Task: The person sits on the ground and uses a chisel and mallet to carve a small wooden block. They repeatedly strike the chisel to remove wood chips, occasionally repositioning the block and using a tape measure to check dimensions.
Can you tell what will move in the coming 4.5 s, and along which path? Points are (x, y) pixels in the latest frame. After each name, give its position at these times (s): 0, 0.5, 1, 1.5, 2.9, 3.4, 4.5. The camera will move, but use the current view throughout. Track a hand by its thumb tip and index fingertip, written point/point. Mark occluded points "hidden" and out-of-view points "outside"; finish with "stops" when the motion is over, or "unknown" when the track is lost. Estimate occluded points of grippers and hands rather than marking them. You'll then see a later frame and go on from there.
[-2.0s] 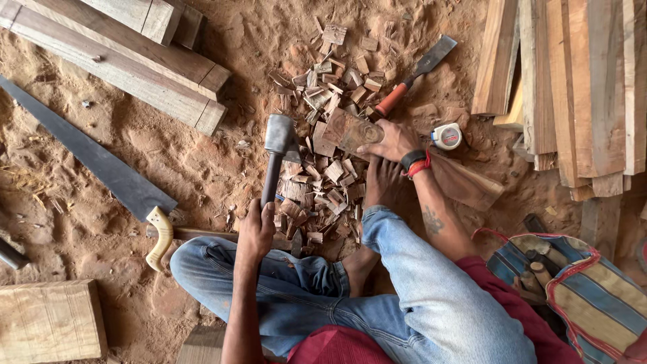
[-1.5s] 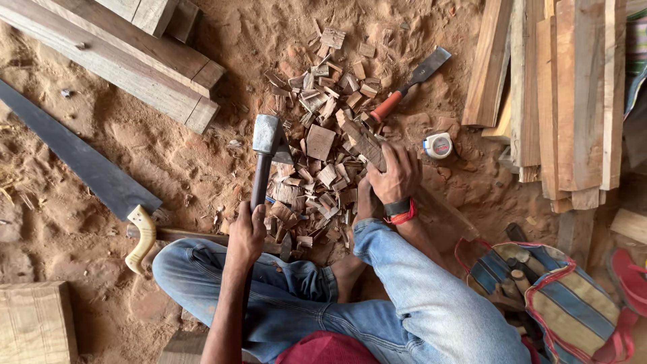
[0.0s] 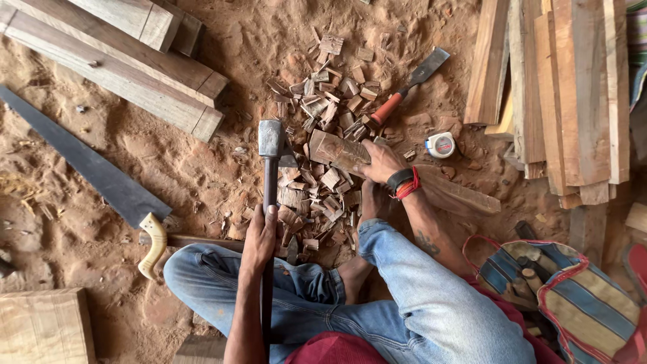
metal-headed adze with dark handle: (270, 182) (301, 169) (313, 150) (317, 147) (327, 124) (321, 117) (293, 129)
left hand: (271, 209)/(275, 217) (298, 205)/(301, 208) (312, 183)/(315, 179) (315, 177)/(315, 177) (314, 193)/(313, 186) (310, 185)/(309, 180) (291, 172)/(297, 171)

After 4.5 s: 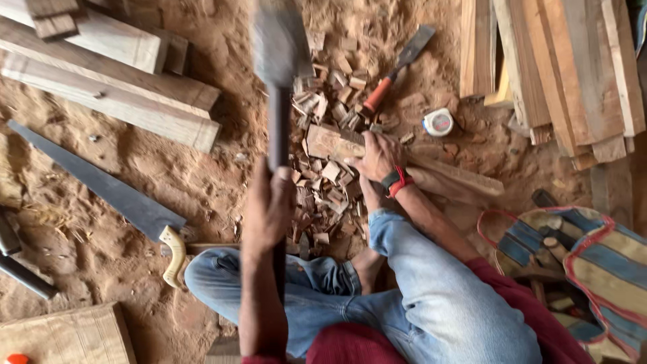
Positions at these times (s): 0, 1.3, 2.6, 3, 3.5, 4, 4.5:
metal-headed adze with dark handle: (279, 129) (311, 117) (323, 108) (309, 127) (319, 114) (327, 125) (316, 141)
short brown wooden plank: (406, 166) (409, 169) (410, 174) (407, 152) (405, 144) (405, 162) (407, 166)
left hand: (282, 171)/(289, 169) (302, 183)/(299, 177) (309, 171)/(304, 169) (305, 166)/(300, 170) (315, 152)/(305, 151) (322, 159)/(318, 164) (313, 164)/(311, 167)
right hand: (349, 160)/(365, 138) (352, 160)/(368, 134) (354, 160)/(364, 133) (345, 144)/(363, 117) (342, 144)/(356, 118) (349, 153)/(367, 125) (349, 154)/(364, 129)

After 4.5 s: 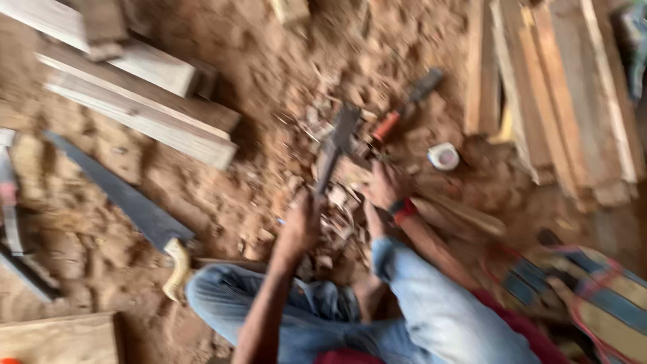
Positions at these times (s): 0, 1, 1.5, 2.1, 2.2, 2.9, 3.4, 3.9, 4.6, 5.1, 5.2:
metal-headed adze with dark handle: (328, 170) (335, 163) (335, 133) (337, 151) (334, 174) (320, 176) (326, 185) (285, 198) (283, 193) (289, 197) (289, 197)
short brown wooden plank: (414, 200) (412, 198) (420, 196) (416, 197) (413, 194) (415, 203) (416, 197) (412, 194) (429, 183) (422, 183) (429, 187)
left hand: (323, 192)/(320, 195) (328, 197)/(328, 199) (323, 178)/(314, 172) (330, 189)/(324, 180) (333, 195)/(327, 196) (314, 198)/(313, 210) (324, 201)/(315, 193) (286, 217)/(283, 222) (285, 216)/(284, 224) (291, 221)/(290, 227) (290, 220)/(290, 228)
right hand: (358, 184)/(374, 162) (356, 185)/(374, 161) (354, 179)/(372, 159) (359, 179)/(372, 157) (357, 181)/(374, 160) (357, 182)/(373, 160) (357, 184)/(376, 160) (354, 181)/(375, 157) (373, 166)/(367, 138) (367, 187)/(369, 163) (368, 181)/(372, 146)

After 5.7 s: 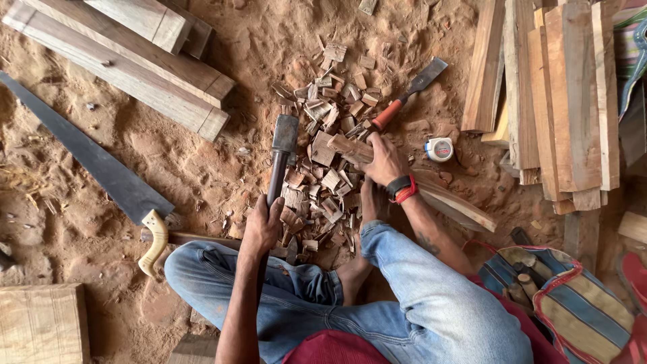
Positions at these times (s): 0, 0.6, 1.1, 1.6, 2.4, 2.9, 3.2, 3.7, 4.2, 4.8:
metal-headed adze with dark handle: (277, 176) (278, 177) (294, 175) (326, 160) (335, 126) (335, 139) (343, 137) (341, 88) (320, 106) (308, 110)
left hand: (276, 200)/(275, 208) (279, 198)/(276, 207) (292, 205)/(291, 208) (322, 183)/(321, 180) (318, 181)/(316, 172) (326, 175)/(322, 169) (330, 185)/(327, 178) (324, 186)/(318, 163) (313, 166)/(314, 166) (303, 173)/(303, 178)
right hand: (365, 163)/(373, 141) (355, 167)/(365, 145) (354, 167)/(373, 150) (352, 167)/(369, 139) (354, 167)/(370, 155) (352, 168)/(370, 143) (354, 167)/(369, 153) (352, 167)/(369, 152) (349, 168)/(367, 149) (350, 168)/(369, 141)

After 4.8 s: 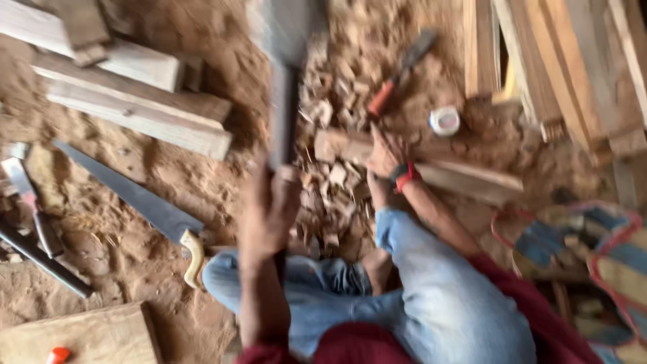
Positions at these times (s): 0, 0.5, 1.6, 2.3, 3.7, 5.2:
metal-headed adze with dark handle: (284, 113) (322, 145) (325, 164) (317, 178) (302, 162) (268, 134)
short brown wooden plank: (419, 168) (423, 170) (424, 169) (432, 171) (425, 170) (424, 170)
left hand: (289, 173)/(296, 178) (319, 179)/(320, 176) (324, 180)/(321, 178) (311, 189)/(311, 189) (298, 194)/(300, 194) (274, 197)/(279, 185)

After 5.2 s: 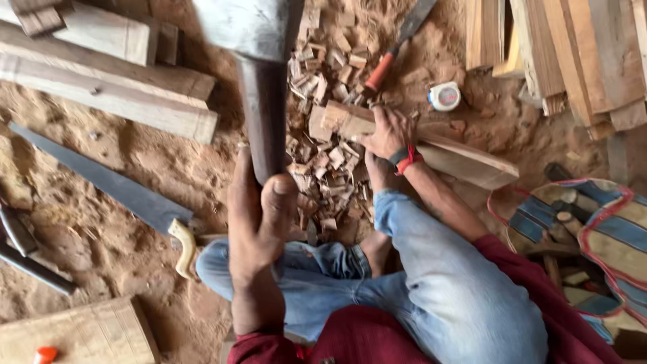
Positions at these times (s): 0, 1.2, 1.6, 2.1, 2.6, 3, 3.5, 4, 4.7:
metal-headed adze with dark handle: (265, 113) (310, 119) (321, 133) (313, 146) (308, 153) (310, 156) (311, 152) (312, 157) (316, 155)
left hand: (275, 183)/(278, 169) (301, 167)/(300, 162) (321, 158)/(321, 162) (311, 171)/(312, 177) (309, 174)/(312, 177) (309, 180)/(314, 183) (312, 176)/(316, 181) (313, 180)/(313, 181) (317, 177)/(320, 177)

